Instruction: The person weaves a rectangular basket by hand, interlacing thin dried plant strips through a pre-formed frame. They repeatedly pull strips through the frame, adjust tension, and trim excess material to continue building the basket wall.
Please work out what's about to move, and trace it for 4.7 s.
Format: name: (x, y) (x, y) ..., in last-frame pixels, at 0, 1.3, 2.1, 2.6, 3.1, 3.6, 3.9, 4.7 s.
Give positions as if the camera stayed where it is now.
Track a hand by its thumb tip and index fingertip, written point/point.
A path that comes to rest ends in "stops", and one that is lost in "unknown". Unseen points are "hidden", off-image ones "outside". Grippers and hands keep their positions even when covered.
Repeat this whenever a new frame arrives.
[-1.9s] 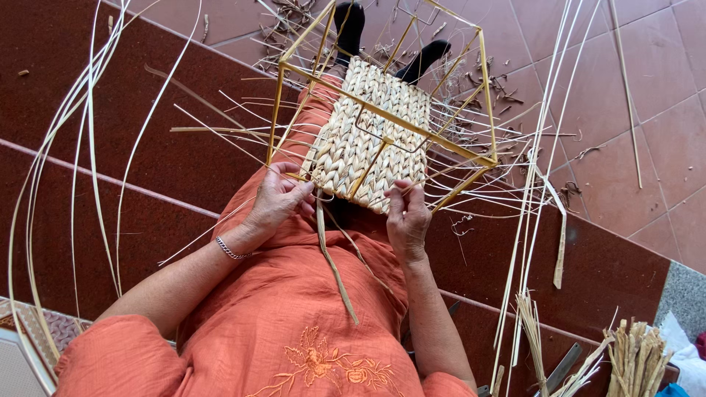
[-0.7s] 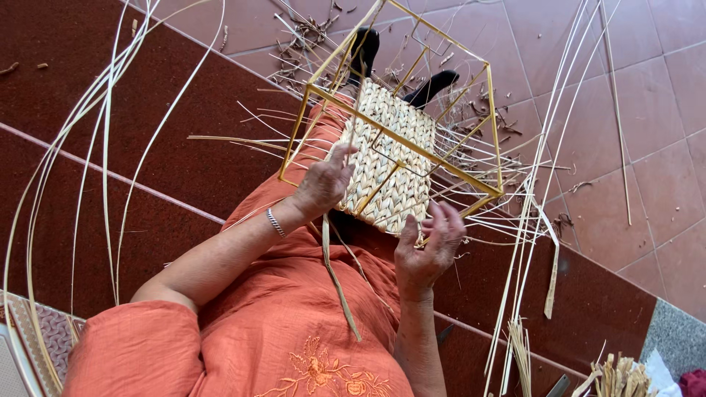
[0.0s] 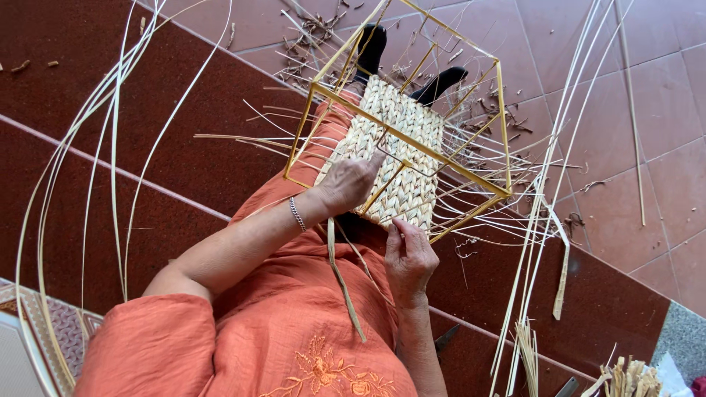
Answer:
partly woven basket on yellow wire frame: (392, 138) (391, 149) (398, 144) (441, 118) (501, 77) (548, 44) (493, 45) (386, 105)
left hand: (370, 164)/(390, 138) (300, 167)/(301, 160) (306, 161)/(299, 163) (381, 116)/(367, 119) (327, 57)/(339, 43) (350, 28)/(340, 11) outside (236, 51)/(265, 51)
right hand: (392, 224)/(396, 218) (369, 233)/(372, 226) (428, 249)/(442, 255) (426, 175)/(434, 161) (567, 75)/(557, 88) outside (702, 170)/(674, 141) (531, 184)/(529, 169)

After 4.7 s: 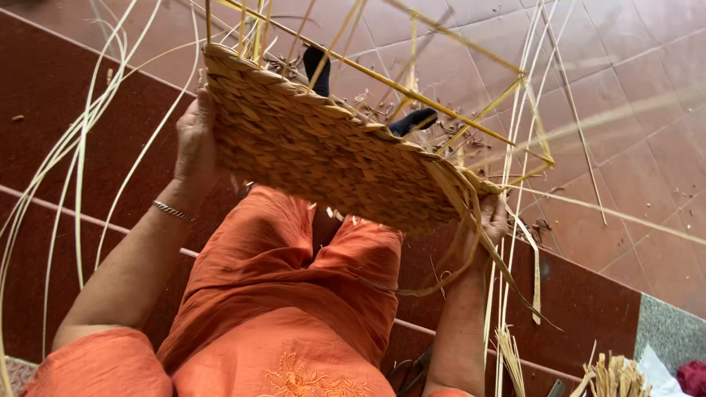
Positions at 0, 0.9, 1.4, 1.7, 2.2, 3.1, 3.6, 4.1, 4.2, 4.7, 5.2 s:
partly woven basket on yellow wire frame: (347, 132) (327, 139) (321, 138) (319, 138) (316, 142) (317, 138) (325, 136) stops
left hand: (199, 94)/(229, 92) (411, 164)/(406, 159) (409, 167)/(400, 163) (404, 163)/(394, 163) (403, 163)/(388, 165) (402, 170)/(405, 158) (400, 183)/(407, 172) (413, 163)/(412, 149) (419, 164)/(414, 154) (416, 179)/(424, 167) (417, 187)/(430, 168)
right hand: (491, 194)/(488, 181) (458, 238)/(466, 209) (613, 350)/(583, 317) (428, 226)/(438, 206) (455, 250)/(449, 233) (414, 247)/(427, 228) (419, 198)/(433, 172) (418, 197)/(418, 189) (417, 200)/(415, 192) (436, 183)/(445, 176) (443, 194)/(478, 190)

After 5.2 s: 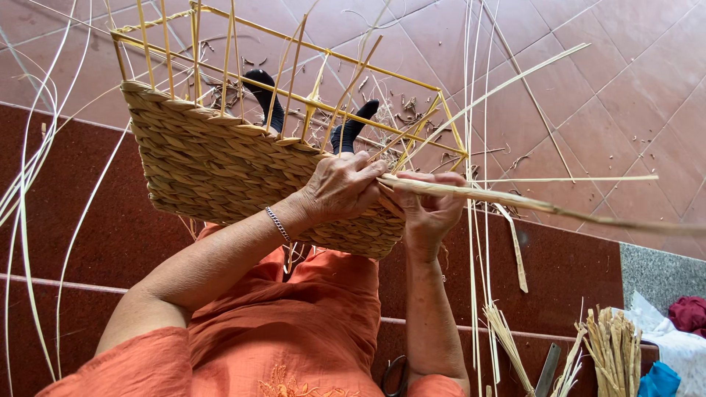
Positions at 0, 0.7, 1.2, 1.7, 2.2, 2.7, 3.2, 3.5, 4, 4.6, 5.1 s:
left hand: (375, 184)/(383, 163) (360, 191)/(372, 177) (361, 182)/(371, 173) (373, 168)/(367, 163) (378, 160)/(372, 148) (378, 168)/(378, 164) (392, 169)/(398, 155) (388, 178)/(397, 166) (397, 193)/(394, 176) (383, 188)/(379, 181) (393, 169)/(391, 156)
right hand: (401, 185)/(433, 175) (397, 179)/(405, 180) (396, 191)/(405, 197) (401, 189)/(408, 200) (391, 212)/(396, 210) (416, 195)/(424, 194) (424, 195)/(428, 194) (430, 194)/(439, 191) (434, 195)/(438, 189) (410, 187)/(424, 200) (410, 201)/(416, 211)

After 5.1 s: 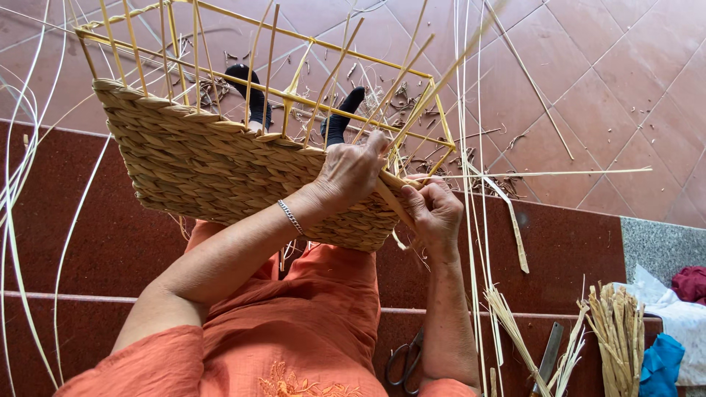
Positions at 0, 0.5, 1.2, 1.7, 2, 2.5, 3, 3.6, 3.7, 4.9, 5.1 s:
partly woven basket on yellow wire frame: (248, 146) (246, 144) (247, 141) (246, 141) (244, 137) (243, 136) (245, 137) (243, 137) stops
left hand: (385, 159)/(382, 145) (386, 170)/(393, 158) (380, 181)/(402, 168) (394, 187)/(391, 174) (379, 182)/(379, 168) (393, 161)/(379, 157) (399, 155)/(386, 142) (392, 180)/(408, 173) (390, 177)/(409, 173) (398, 179)/(398, 171) (390, 181)/(400, 172)
right hand: (404, 190)/(411, 200) (411, 187)/(421, 186) (420, 199)/(432, 189) (433, 190)/(432, 193) (405, 186)/(416, 187) (404, 183)/(413, 196) (413, 185)/(418, 184) (402, 194)/(410, 189) (415, 199)/(425, 195) (401, 183)/(412, 179) (405, 175)/(416, 178)

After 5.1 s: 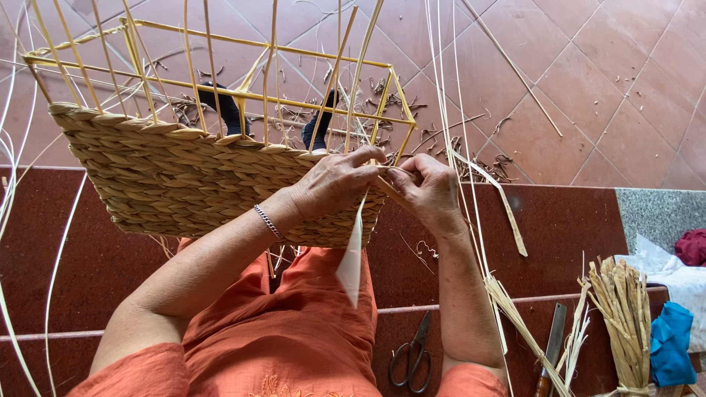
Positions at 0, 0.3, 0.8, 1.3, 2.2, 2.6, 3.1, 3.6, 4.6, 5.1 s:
partly woven basket on yellow wire frame: (215, 149) (214, 147) (223, 151) (227, 152) (219, 148) (217, 147) (214, 148) (256, 164) (270, 167) (227, 147)
bundle of thin pale strips: (527, 336) (527, 336) (527, 336) (527, 336) (527, 336) (527, 336) (527, 336) (527, 336) (600, 322) (582, 191)
left hand: (373, 181)/(381, 171) (374, 171)/(363, 164) (385, 159)/(378, 146) (390, 185)/(392, 176) (398, 171)/(385, 165) (394, 159)/(382, 166) (396, 172)/(377, 175) (359, 152)/(353, 153) (349, 153)/(342, 136) (387, 202)/(384, 194)
right hand: (387, 173)/(399, 175) (389, 172)/(395, 177) (401, 176)/(401, 179) (406, 177)/(405, 172) (399, 159)/(402, 134) (412, 149)/(410, 138) (416, 164)/(406, 160) (480, 213)/(466, 201) (566, 304)/(571, 307) (511, 186)/(519, 179)

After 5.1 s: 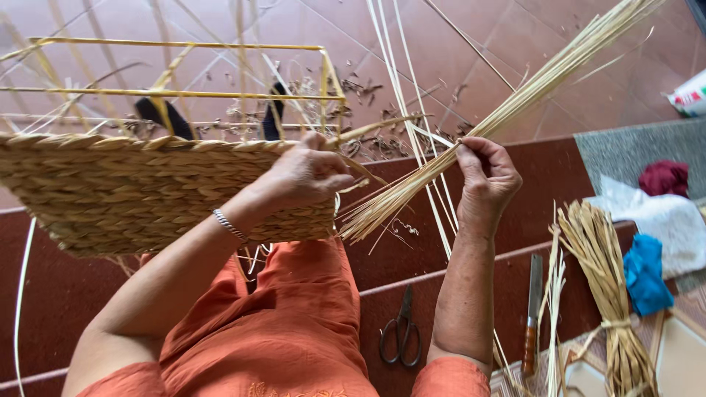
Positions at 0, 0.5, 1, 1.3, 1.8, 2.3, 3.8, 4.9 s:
bundle of thin pale strips: (480, 135) (439, 106) (568, 182) (539, 165) (481, 115) (482, 110) (556, 319) (556, 319)
left hand: (348, 187)/(345, 180) (346, 187)/(346, 181) (334, 177)/(336, 175) (337, 184)/(335, 178) (345, 186)/(345, 175) (347, 183)/(346, 178) (325, 189)/(324, 184) (328, 180)/(324, 180)
right hand: (464, 149)/(470, 141) (426, 128)/(428, 122) (556, 181)/(564, 180) (521, 176)/(529, 173) (457, 136)/(466, 130) (451, 132)/(458, 127) (448, 151)/(434, 140) (451, 157)/(439, 143)

